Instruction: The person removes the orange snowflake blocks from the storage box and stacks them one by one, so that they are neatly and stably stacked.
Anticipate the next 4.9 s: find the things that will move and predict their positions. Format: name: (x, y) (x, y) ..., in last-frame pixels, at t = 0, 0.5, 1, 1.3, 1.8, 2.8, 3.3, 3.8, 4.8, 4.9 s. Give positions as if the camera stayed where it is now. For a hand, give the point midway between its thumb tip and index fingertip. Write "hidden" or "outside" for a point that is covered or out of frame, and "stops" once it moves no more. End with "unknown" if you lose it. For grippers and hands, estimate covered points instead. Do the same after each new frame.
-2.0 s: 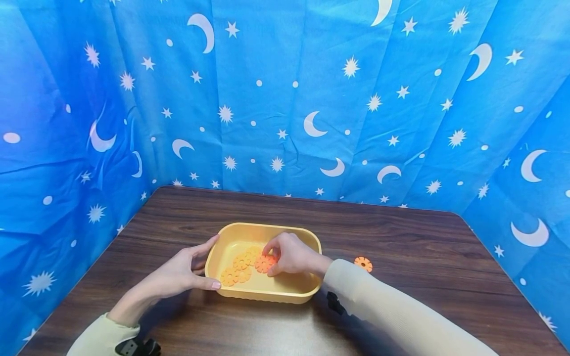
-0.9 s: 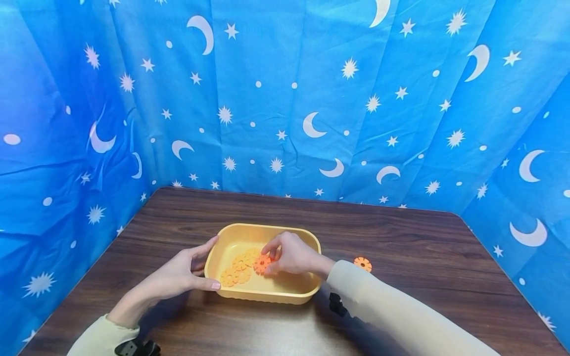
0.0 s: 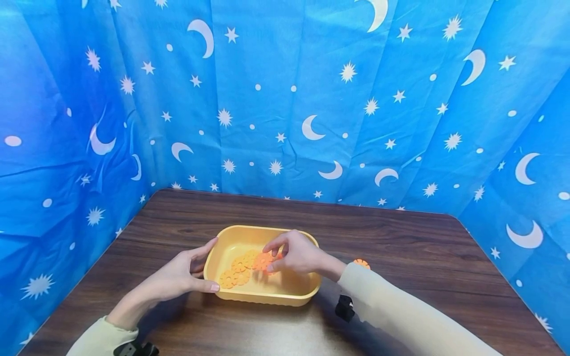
orange snowflake block: (264, 261) (270, 257) (281, 252) (290, 251) (306, 250) (334, 251) (351, 255) (360, 261) stops
right hand: (269, 261) (275, 258) (287, 253) (296, 252) (312, 252) (340, 252) (356, 255) (366, 261) (367, 266) (368, 267)

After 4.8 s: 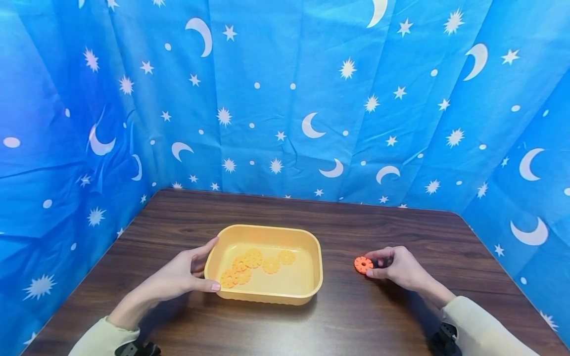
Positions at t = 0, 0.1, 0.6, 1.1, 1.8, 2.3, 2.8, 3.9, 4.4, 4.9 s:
right hand: (369, 265) (369, 266) (369, 266) (369, 266) (364, 263) (344, 257) (323, 255) (279, 263) (277, 264) (274, 267)

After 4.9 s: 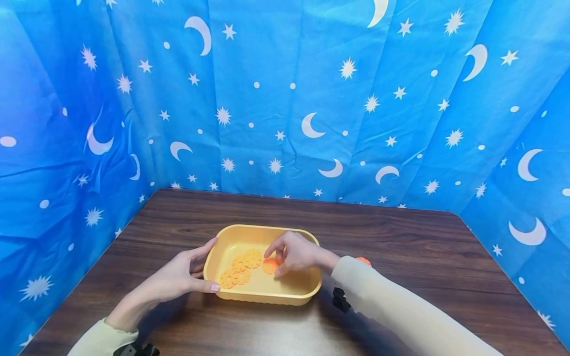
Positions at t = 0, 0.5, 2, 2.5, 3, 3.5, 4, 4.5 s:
orange snowflake block: (271, 265) (271, 265) (270, 267) (269, 266) (268, 264) (268, 262) (272, 262) (281, 258)
right hand: (274, 267) (276, 265) (276, 269) (273, 268) (273, 265) (273, 264) (277, 264) (284, 260)

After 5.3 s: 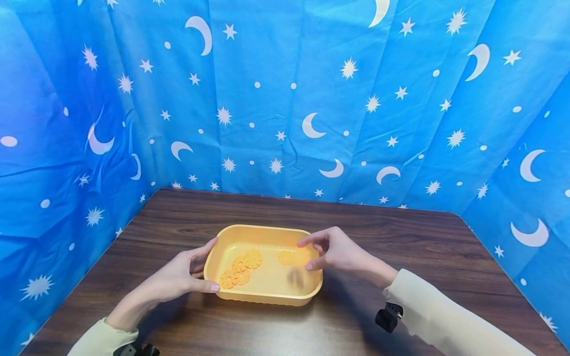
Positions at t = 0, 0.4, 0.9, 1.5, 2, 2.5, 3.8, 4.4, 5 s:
orange snowflake block: (303, 255) (313, 253) (326, 251) (342, 252) (354, 255) (363, 259) (364, 264) stops
right hand: (306, 257) (316, 256) (330, 252) (346, 252) (358, 255) (367, 259) (369, 266) stops

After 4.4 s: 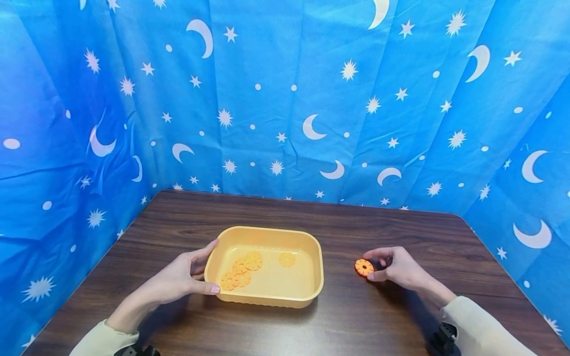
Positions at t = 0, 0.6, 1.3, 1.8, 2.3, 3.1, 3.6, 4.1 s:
right hand: (369, 267) (369, 267) (368, 261) (348, 253) (324, 246) (295, 252) (286, 258) (284, 263)

